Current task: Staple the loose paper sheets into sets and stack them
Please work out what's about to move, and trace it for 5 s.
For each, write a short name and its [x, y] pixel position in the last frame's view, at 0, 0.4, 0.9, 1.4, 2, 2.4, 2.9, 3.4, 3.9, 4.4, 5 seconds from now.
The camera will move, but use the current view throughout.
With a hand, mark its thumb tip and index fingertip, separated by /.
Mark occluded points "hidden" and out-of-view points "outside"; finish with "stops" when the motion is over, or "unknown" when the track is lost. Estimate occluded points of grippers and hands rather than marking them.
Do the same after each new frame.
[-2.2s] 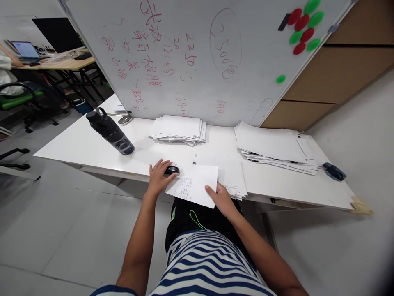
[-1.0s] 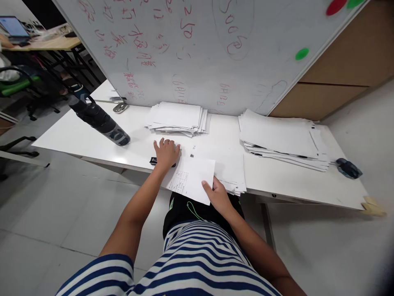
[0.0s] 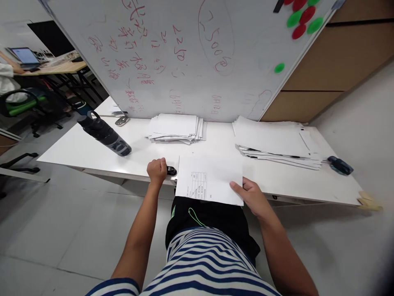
paper set with a small printed table: [209, 180] [212, 178] [214, 171] [217, 172] stops
paper set with an oval stamp: hidden hidden hidden hidden hidden hidden [179, 123] [177, 120] [178, 117] [218, 142] [222, 164]
left hand: [162, 159]/[165, 168] [162, 160]/[165, 168] [162, 159]/[165, 168] [162, 159]/[165, 168] [165, 160]/[165, 168] [175, 144]/[171, 140] [189, 133]/[183, 126] [182, 126]/[179, 132] [179, 122]/[180, 130] [184, 146]/[195, 136] [185, 172]/[191, 162]
right hand: [230, 182]/[225, 178] [233, 179]/[229, 177] [235, 172]/[234, 171] [239, 172]/[242, 167] [251, 172]/[253, 165] [249, 171]/[252, 165] [250, 171]/[252, 165] [250, 170]/[252, 165] [250, 171]/[251, 165] [264, 181]/[253, 162] [247, 177]/[243, 170]

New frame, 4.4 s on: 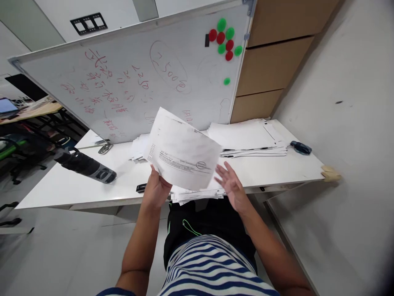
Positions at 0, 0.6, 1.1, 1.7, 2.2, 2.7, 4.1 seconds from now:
black stapler: [145, 188] [145, 188] [145, 188] [145, 188] [145, 188] [145, 188] [153, 193]
paper set with an oval stamp: [183, 153] [194, 171] [197, 176] [194, 174] [198, 177] [195, 182] [180, 196]
left hand: [152, 163]/[163, 152] [160, 186]/[167, 175] [169, 187]/[172, 186] [177, 181]/[178, 177] [183, 182]/[185, 180] [178, 187]/[180, 185] [155, 181]/[158, 176]
right hand: [230, 178]/[223, 163] [216, 177]/[214, 172] [214, 176]/[215, 171] [207, 178]/[210, 176] [209, 179]/[210, 173] [209, 184]/[210, 180] [191, 193]/[191, 188]

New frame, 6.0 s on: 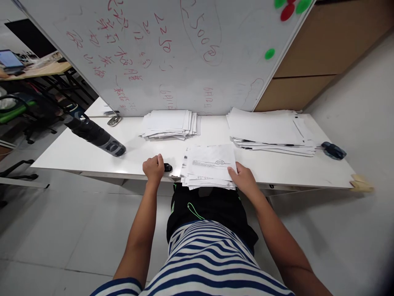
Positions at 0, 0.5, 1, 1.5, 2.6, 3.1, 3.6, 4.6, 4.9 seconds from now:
paper set with a dark printed bar: hidden hidden hidden [170, 119] [167, 114] [183, 132] [210, 161] stops
left hand: [158, 156]/[160, 165] [158, 156]/[161, 164] [162, 152]/[162, 160] [178, 126]/[169, 121] [169, 118]/[167, 125] unknown
right hand: [229, 167]/[227, 166] [240, 163]/[249, 153] [249, 162]/[252, 154] [248, 161]/[249, 154] [249, 160]/[248, 154] [246, 160]/[247, 154] [230, 169]/[225, 163] [229, 170]/[224, 166] [229, 164]/[226, 161]

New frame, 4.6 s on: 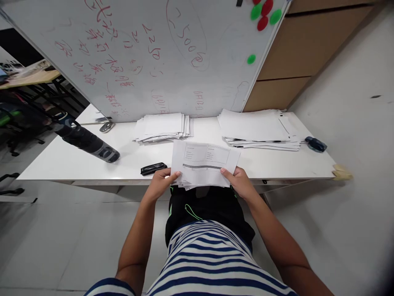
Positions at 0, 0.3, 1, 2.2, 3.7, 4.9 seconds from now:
black stapler: [153, 169] [153, 169] [153, 169] [162, 172] [158, 168] [157, 168]
paper set with a dark printed bar: [204, 164] [206, 162] [207, 159] [195, 174] [176, 170] [207, 159]
left hand: [179, 173]/[180, 174] [185, 161]/[188, 154] [195, 164]/[194, 161] [164, 175]/[161, 169] [164, 154]/[159, 150] [157, 150]/[157, 149]
right hand: [222, 168]/[218, 165] [222, 163]/[219, 160] [218, 165]/[217, 162] [208, 179]/[206, 176] [189, 172]/[187, 170] [223, 162]/[220, 161]

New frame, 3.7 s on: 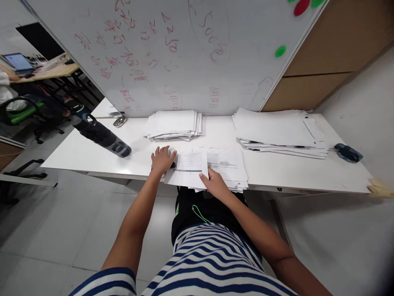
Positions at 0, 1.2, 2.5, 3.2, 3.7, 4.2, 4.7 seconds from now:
paper set with a dark printed bar: [187, 169] [221, 161] [217, 163] stops
left hand: [175, 152]/[170, 147] [169, 147]/[168, 147] [190, 162]/[190, 155] [190, 130]/[181, 123] [185, 126]/[183, 124] [185, 127]/[184, 126] [191, 126]/[187, 126]
right hand: [201, 174]/[199, 171] [238, 166]/[234, 164] [253, 165]/[258, 157] [256, 159]/[265, 152] stops

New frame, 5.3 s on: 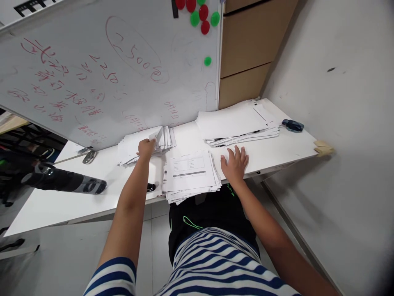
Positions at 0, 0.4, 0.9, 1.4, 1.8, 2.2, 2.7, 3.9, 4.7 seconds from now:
black stapler: [149, 187] [149, 187] [149, 187] [149, 187] [149, 187] [149, 187] [149, 187] [147, 190] [142, 193]
paper set with dense text: [145, 141] [134, 143] [177, 160] [182, 177] [180, 174] [186, 171] [188, 176] [175, 193] [167, 196]
left hand: [155, 140]/[153, 144] [144, 136]/[143, 140] [148, 176]/[157, 165] [149, 196]/[154, 184] [166, 185]/[167, 179] [178, 180]/[180, 177] [176, 181]/[175, 179] [149, 193]/[147, 187] [138, 181]/[140, 179]
right hand: [223, 157]/[228, 149] [223, 157]/[227, 150] [212, 172]/[207, 153] [199, 174]/[199, 167] [196, 176]/[196, 170] [197, 175]/[198, 171] [200, 177]/[201, 173] [187, 190]/[187, 185] [179, 191]/[177, 181]

